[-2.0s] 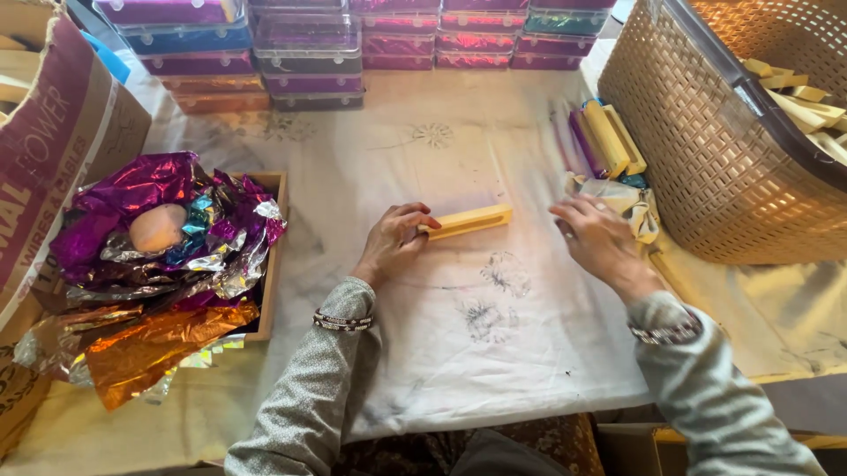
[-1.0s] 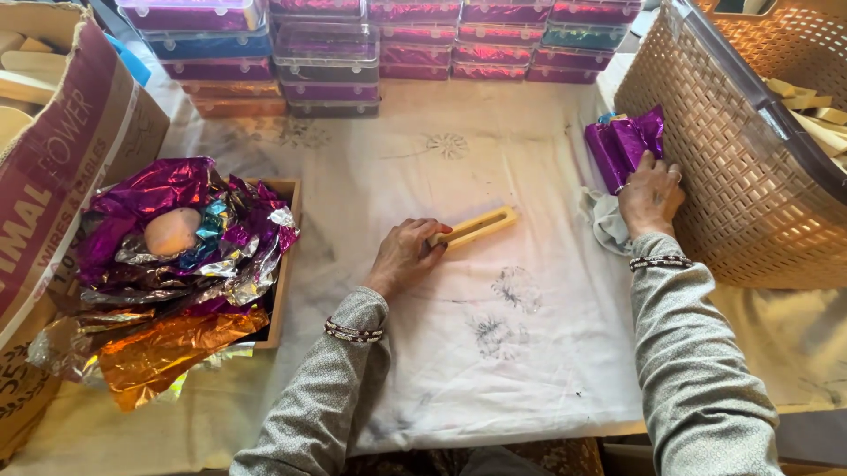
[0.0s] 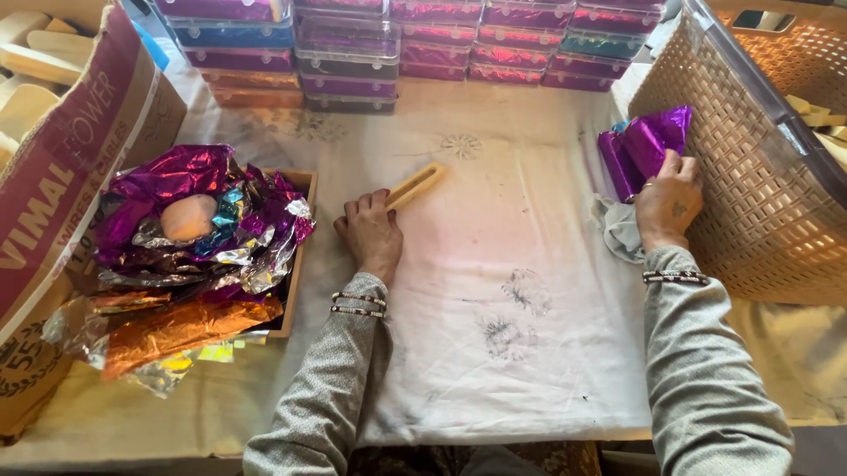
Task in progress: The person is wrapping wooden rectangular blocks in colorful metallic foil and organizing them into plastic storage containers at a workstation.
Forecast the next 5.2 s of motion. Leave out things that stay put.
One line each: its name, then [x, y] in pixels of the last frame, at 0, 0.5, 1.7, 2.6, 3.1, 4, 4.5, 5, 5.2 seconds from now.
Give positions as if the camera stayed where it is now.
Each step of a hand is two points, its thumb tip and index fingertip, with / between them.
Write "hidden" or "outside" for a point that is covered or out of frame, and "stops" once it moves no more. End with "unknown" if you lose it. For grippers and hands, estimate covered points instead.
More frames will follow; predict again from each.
slotted wooden block: [409, 188] [385, 182] stops
purple and silver foil sheet: [658, 140] [486, 219] [478, 231] [488, 251] [484, 252] [482, 249] [477, 252] [479, 247] [482, 254]
pair of wooden blocks: hidden [477, 202] [471, 226] [491, 220] [481, 241] [491, 223] [487, 233] [477, 235] [476, 236]
left hand: [392, 215]/[386, 193] [395, 204]/[379, 178] [479, 269]/[472, 256] [452, 250]/[450, 202] [439, 223]/[442, 208] [449, 253]/[451, 218] [445, 226]/[442, 198] [448, 239]/[453, 216] [453, 254]/[459, 223]
right hand: [661, 173]/[671, 150] [524, 245]/[502, 217] [503, 253]/[502, 234] [534, 220]/[530, 214] [532, 244]/[515, 228] [540, 216]/[532, 214] [525, 221]/[522, 220] [516, 233]/[510, 228] [504, 241]/[505, 224]

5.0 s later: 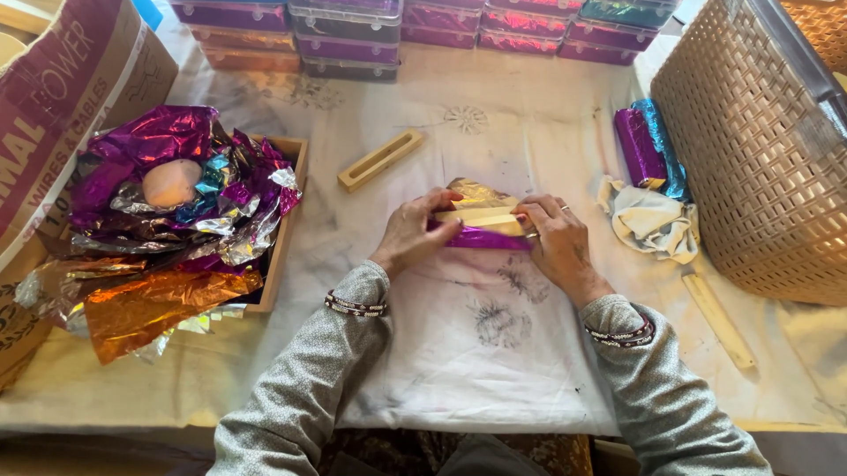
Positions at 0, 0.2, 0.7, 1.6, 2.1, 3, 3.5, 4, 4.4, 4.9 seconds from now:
purple and silver foil sheet: [484, 231] [487, 238] [487, 236] [476, 227] [467, 194] [490, 197] [485, 200] [482, 223] [485, 202] [487, 202]
pair of wooden blocks: [482, 218] [481, 218] [482, 216] [505, 204] [519, 178] [482, 223] [480, 217] [483, 206] [483, 223] [485, 222]
left hand: [452, 221]/[459, 197] [457, 237]/[465, 205] [454, 238]/[460, 200] [458, 263]/[471, 252] [469, 250]/[467, 221] [472, 222]/[465, 191] [466, 237]/[461, 182] [457, 242]/[457, 233] [463, 236]/[460, 232] [460, 234]/[455, 226]
right hand: [525, 218]/[518, 212] [511, 225]/[513, 208] [509, 245]/[504, 200] [531, 220]/[531, 190] [536, 205]/[547, 172] [508, 240]/[502, 205] [506, 239]/[495, 203] [511, 226]/[509, 194] [506, 247]/[485, 209] [503, 247]/[491, 213]

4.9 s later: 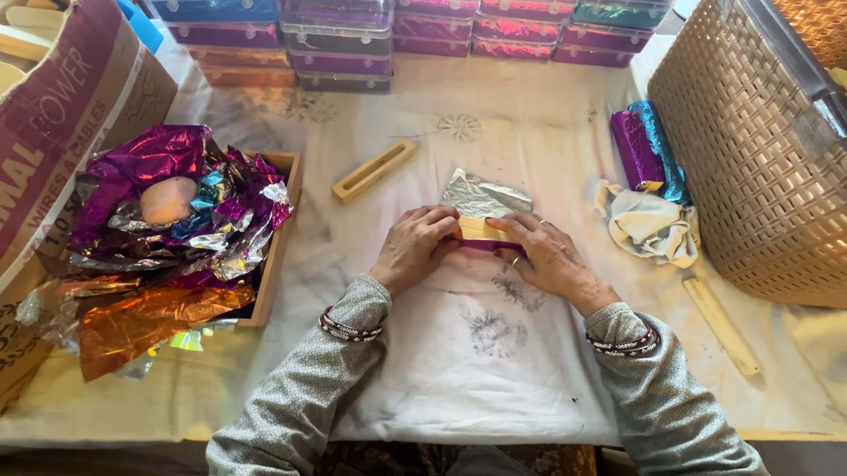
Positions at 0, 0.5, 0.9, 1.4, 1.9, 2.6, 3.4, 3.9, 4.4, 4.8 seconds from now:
purple and silver foil sheet: [484, 210] [481, 213] [478, 221] [478, 231] [491, 235] [481, 229] [479, 231] [477, 238] stops
left hand: [459, 243]/[453, 235] [460, 257]/[460, 215] [452, 237]/[456, 219] [447, 222]/[444, 224] [448, 237]/[455, 231] [449, 235]/[456, 217] [452, 240]/[458, 220] [449, 224]/[452, 223] [457, 245]/[460, 223] [454, 234]/[460, 219]
right hand: [502, 255]/[489, 221] [507, 251]/[492, 220] [516, 245]/[500, 221] [510, 231]/[509, 223] [538, 219]/[533, 212] [515, 232]/[508, 220] [503, 244]/[502, 222] [506, 232]/[506, 227] [501, 247]/[504, 226] [510, 236]/[504, 224]

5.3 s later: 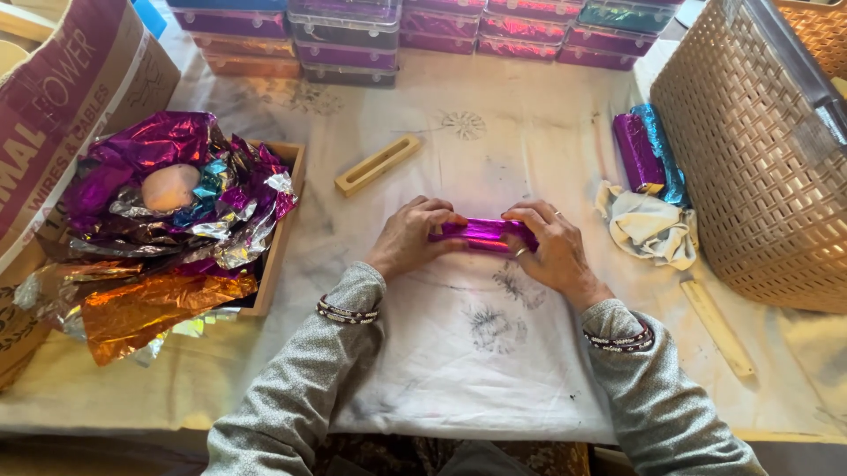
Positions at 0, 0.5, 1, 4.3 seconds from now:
left hand: [460, 242]/[461, 221] [454, 235]/[460, 221] [452, 231]/[452, 216] outside

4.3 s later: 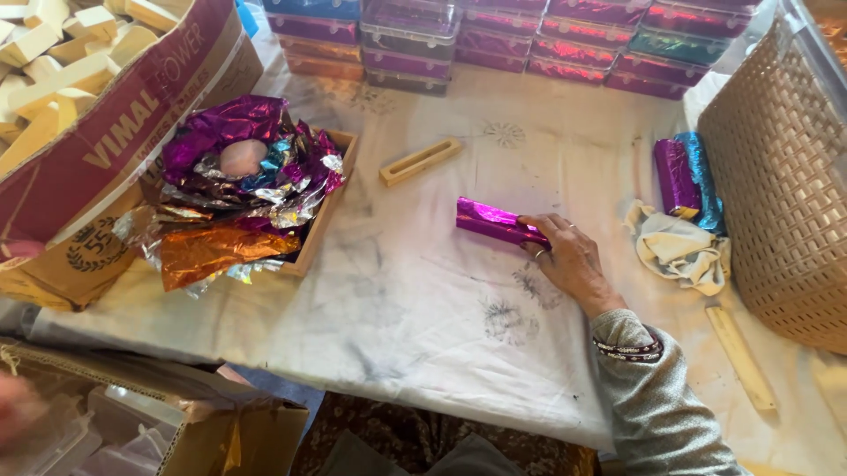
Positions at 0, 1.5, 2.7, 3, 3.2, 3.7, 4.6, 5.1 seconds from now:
purple and silver foil sheet: [499, 222] [590, 194] stops
clear plastic hinged container: hidden [520, 189] [518, 201] [514, 201] [515, 203] [520, 223] [484, 221] [488, 222]
left hand: [187, 367]/[161, 390] [496, 218]/[481, 171] [502, 242]/[503, 219] [500, 239]/[501, 217] [504, 238]/[498, 190] [498, 217]/[481, 183] [437, 182]/[434, 177] [452, 189]/[447, 171]
right hand: [525, 245]/[521, 218] [602, 226]/[614, 199] [589, 210]/[602, 188] [560, 227]/[560, 214] [559, 224]/[560, 218] [570, 216]/[578, 208] [554, 223]/[550, 210] [602, 217]/[627, 190]

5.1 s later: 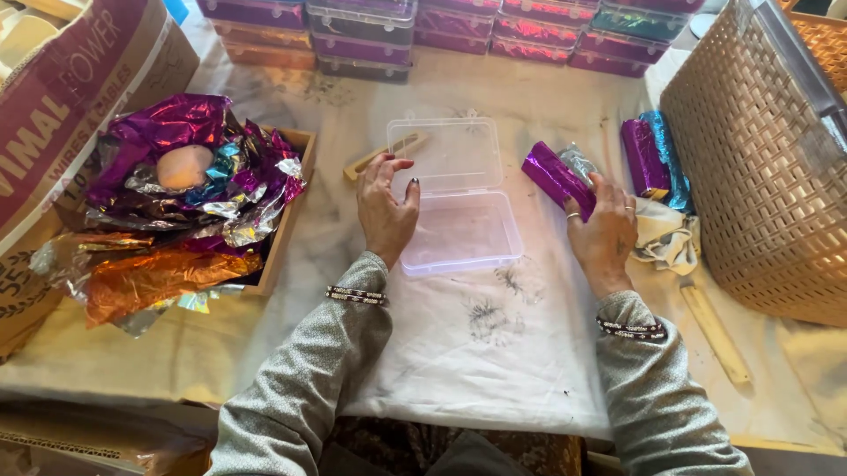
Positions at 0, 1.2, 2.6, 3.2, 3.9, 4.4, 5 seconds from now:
purple and silver foil sheet: [560, 180] [563, 180] [543, 192] [536, 198] [526, 209] [542, 209] [549, 189]
pair of wooden blocks: hidden hidden [560, 181] [550, 189] [534, 198] [534, 197] [535, 204]
clear plastic hinged container: [455, 216] [453, 217] [454, 215] [409, 182] [402, 181] stops
left hand: [415, 184]/[408, 165] [415, 184]/[410, 167] [414, 194]/[413, 174] [371, 162]/[363, 137] [513, 278]/[524, 235] [524, 240]/[518, 199] [526, 249]/[529, 237]
right hand: [570, 203]/[594, 174] [591, 198]/[597, 181] [569, 210]/[584, 183] [556, 215]/[569, 185] [554, 205]/[563, 184] [555, 210]/[561, 192] [562, 225]/[562, 201]

